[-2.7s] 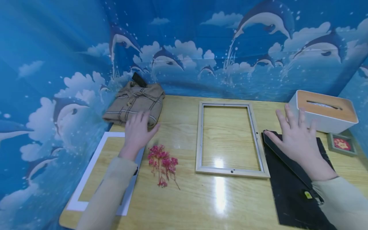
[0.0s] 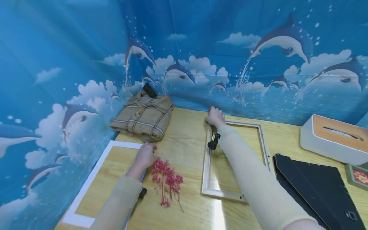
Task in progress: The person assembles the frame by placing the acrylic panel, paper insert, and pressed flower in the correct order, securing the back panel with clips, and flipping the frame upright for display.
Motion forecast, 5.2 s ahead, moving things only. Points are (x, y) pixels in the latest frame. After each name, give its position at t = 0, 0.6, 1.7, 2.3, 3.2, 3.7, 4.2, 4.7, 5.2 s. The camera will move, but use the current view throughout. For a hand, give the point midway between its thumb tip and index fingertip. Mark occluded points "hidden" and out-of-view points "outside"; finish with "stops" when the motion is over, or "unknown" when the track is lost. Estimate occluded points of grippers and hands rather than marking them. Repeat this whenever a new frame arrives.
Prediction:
clear acrylic panel: (185, 133) (186, 133) (186, 131) (189, 127) (183, 127) (181, 124) (197, 132) (225, 152) (240, 164)
left hand: (158, 153) (157, 153) (159, 150) (161, 146) (153, 138) (148, 140) (168, 152) (191, 176) (208, 187)
right hand: (208, 114) (205, 116) (212, 109) (215, 105) (207, 109) (207, 100) (226, 106) (249, 122) (265, 133)

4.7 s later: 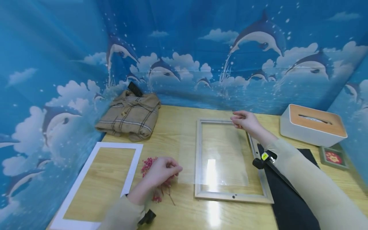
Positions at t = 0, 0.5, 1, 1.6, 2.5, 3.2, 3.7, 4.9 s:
clear acrylic panel: (212, 144) (226, 155) (232, 155) (229, 156) (227, 155) stops
left hand: (180, 170) (197, 179) (201, 178) (200, 176) (200, 177) (201, 178) (200, 178) (203, 154)
right hand: (233, 115) (248, 123) (252, 124) (249, 129) (247, 128) (247, 129) (244, 128) (241, 131)

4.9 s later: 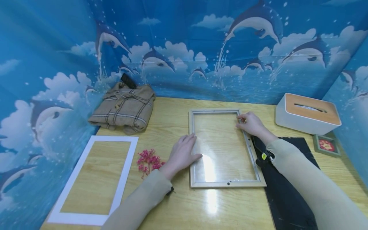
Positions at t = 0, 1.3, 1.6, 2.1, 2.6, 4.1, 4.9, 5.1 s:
left hand: (198, 145) (195, 138) (195, 139) (194, 135) stops
right hand: (237, 121) (218, 113) (219, 113) (220, 107) (227, 101) (240, 117) (237, 118) (237, 119)

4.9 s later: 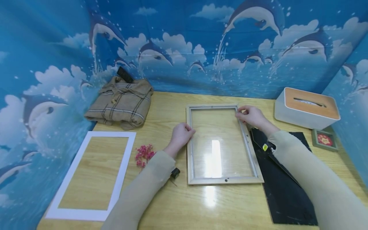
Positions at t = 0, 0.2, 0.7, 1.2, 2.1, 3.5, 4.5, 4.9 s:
left hand: (193, 131) (192, 131) (191, 131) (191, 131) (189, 133) (185, 127) (146, 141) (120, 157)
right hand: (236, 113) (236, 113) (235, 114) (233, 118) (241, 122) (240, 129) (209, 140) (187, 145)

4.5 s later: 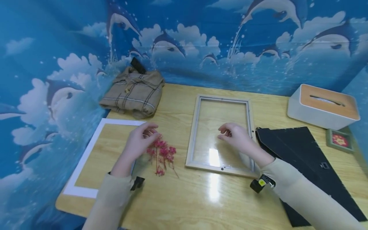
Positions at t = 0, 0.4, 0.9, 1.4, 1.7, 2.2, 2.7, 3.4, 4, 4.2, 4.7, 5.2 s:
white paper mat insert: (108, 155) (108, 155) (108, 155) (109, 157) (108, 157) (109, 156) (111, 155) (117, 148) (141, 141) (151, 140) (175, 138) (199, 134)
left hand: (157, 129) (132, 143) (99, 157) (90, 159) (87, 161) (86, 160) (85, 159) (84, 156) (109, 148) (121, 146) (147, 142) (169, 138)
right hand: (218, 133) (196, 136) (161, 128) (144, 126) (142, 127) (143, 130) (145, 125) (149, 111) (173, 104) (182, 102) (206, 102) (227, 101)

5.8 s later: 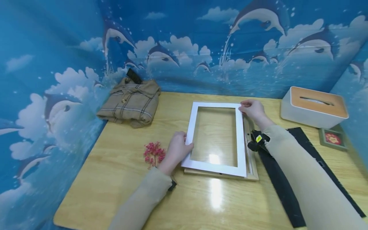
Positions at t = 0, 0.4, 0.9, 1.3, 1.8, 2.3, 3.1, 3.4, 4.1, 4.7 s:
left hand: (189, 141) (194, 140) (195, 141) (196, 140) (196, 140) (196, 139) stops
right hand: (240, 105) (242, 107) (241, 108) (240, 108) (235, 109) (231, 107) (221, 108) stops

